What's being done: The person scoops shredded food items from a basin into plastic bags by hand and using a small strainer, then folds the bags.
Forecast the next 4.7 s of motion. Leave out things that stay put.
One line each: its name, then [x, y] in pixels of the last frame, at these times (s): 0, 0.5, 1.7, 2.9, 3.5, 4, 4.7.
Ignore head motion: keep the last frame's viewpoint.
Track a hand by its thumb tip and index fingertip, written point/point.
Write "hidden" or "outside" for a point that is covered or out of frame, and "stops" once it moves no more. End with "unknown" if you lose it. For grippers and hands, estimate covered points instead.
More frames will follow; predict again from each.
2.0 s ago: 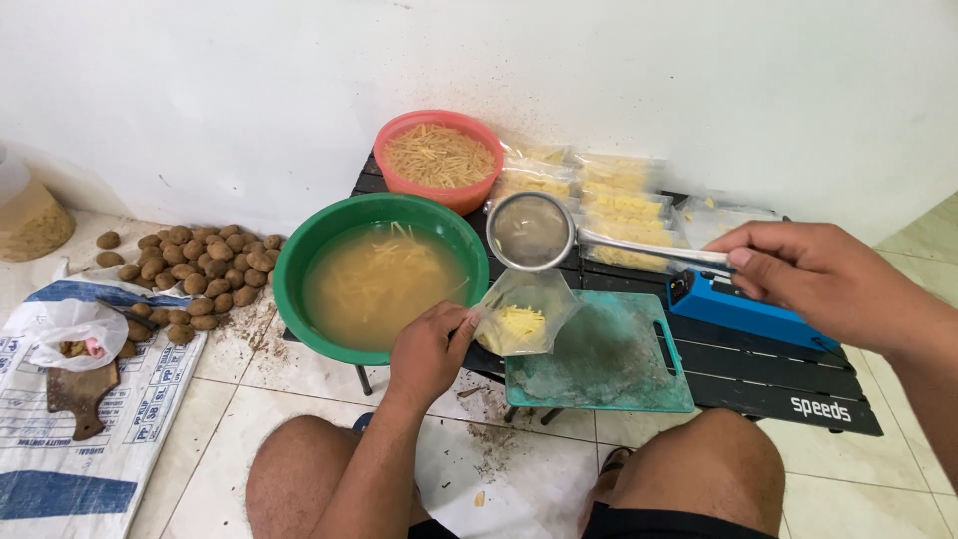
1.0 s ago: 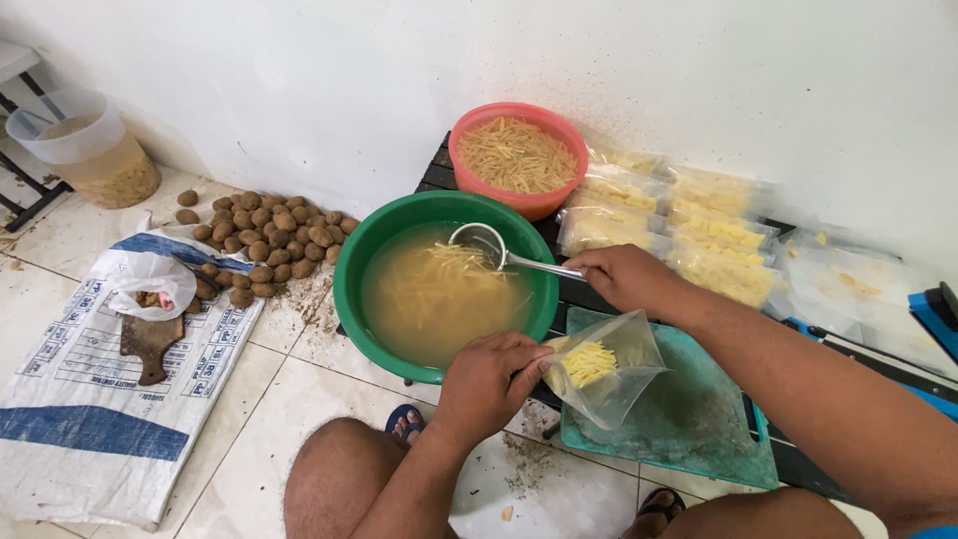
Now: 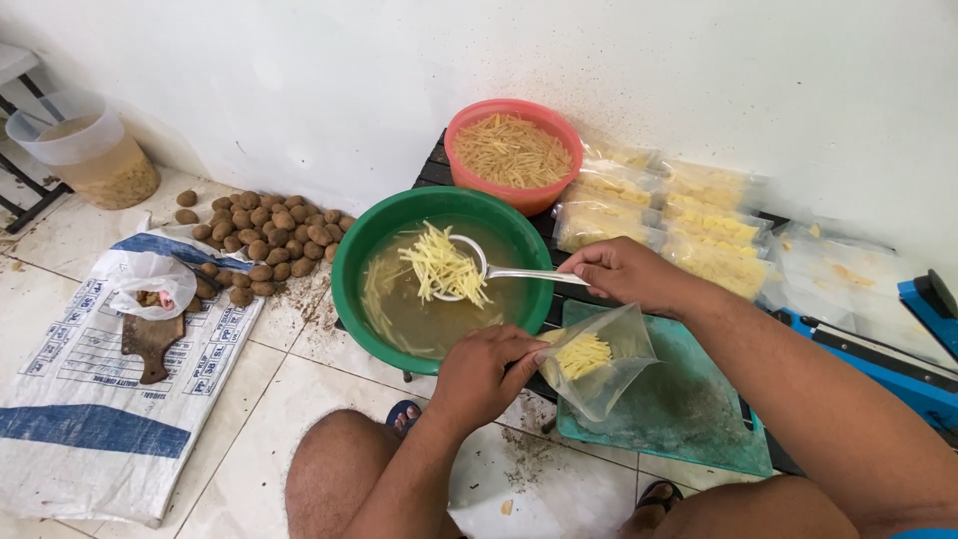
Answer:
small metal strainer: [481, 271] [495, 267] [523, 271] [526, 283] stops
scoop of shredded potato: [442, 265] [456, 260] [486, 265] [493, 272] [494, 270] [489, 279] [496, 275]
right hand: [578, 268]/[563, 273] [595, 278]/[583, 283] [620, 294]/[607, 305] [633, 317]/[614, 325] [631, 324]/[613, 329] stops

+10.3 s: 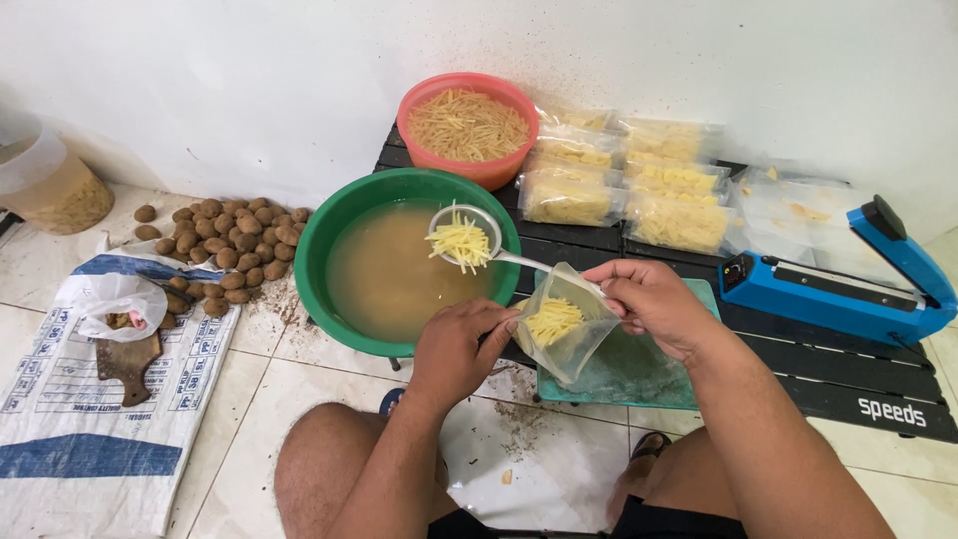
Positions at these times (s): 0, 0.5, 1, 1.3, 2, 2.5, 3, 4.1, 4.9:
small metal strainer: [495, 250] [497, 247] [492, 256] [491, 250] [488, 260] [491, 257] [508, 268] [521, 275] [519, 281]
scoop of shredded potato: [460, 241] [464, 233] [458, 248] [457, 239] [454, 251] [457, 248] [474, 258] [489, 264] [485, 269]
right hand: [607, 288]/[587, 281] [604, 287]/[584, 279] [604, 291]/[583, 282] [602, 290]/[580, 282] [599, 288]/[581, 284] [603, 289]/[583, 282] [619, 308]/[595, 298] stops

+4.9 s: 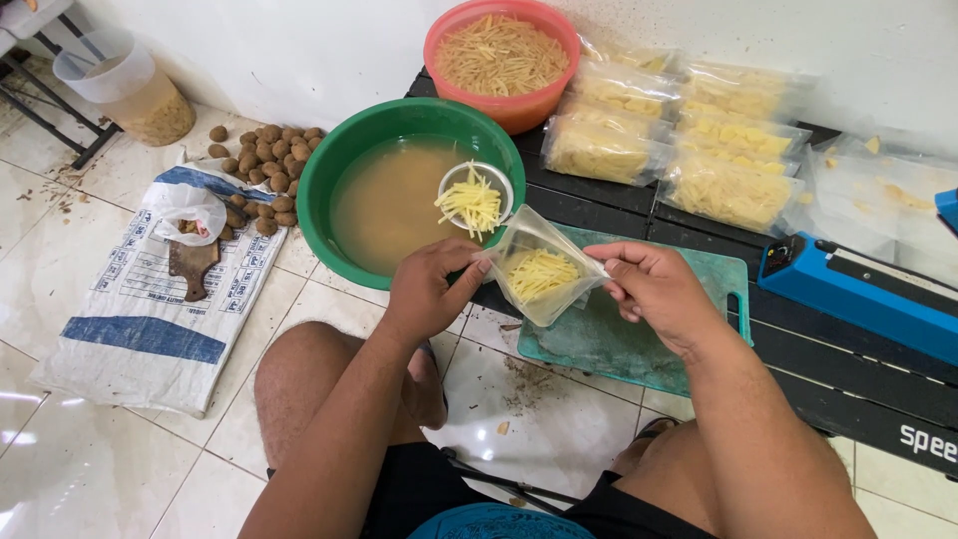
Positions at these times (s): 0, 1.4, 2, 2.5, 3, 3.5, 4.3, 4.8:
right hand: [611, 266]/[588, 249] [604, 295]/[593, 301] [608, 290]/[588, 287] [604, 281]/[586, 281] [609, 274]/[586, 258] stops

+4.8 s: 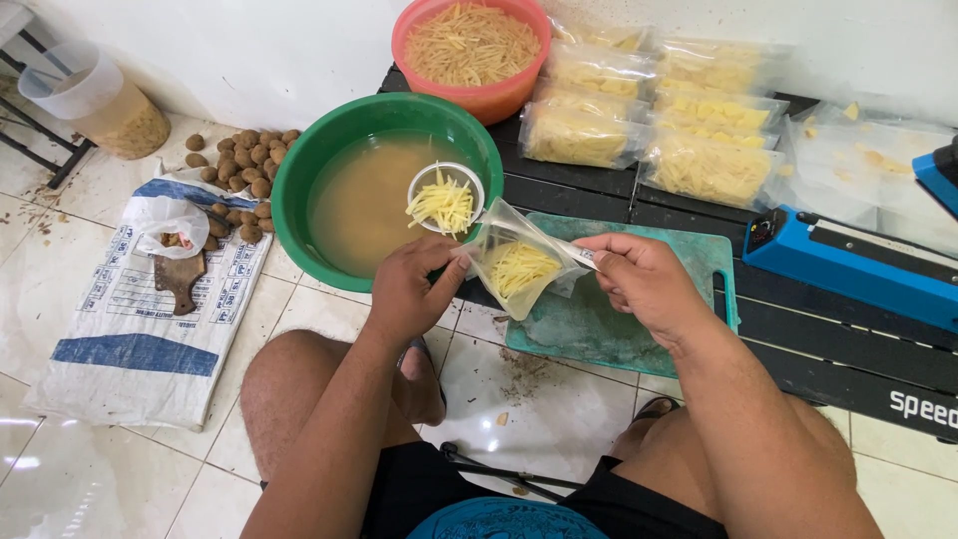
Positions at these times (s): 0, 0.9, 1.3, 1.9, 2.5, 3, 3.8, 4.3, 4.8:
scoop of shredded potato: [442, 205] [449, 193] [449, 193] [451, 191] [448, 195] [453, 187] [448, 184] [444, 194] [450, 186]

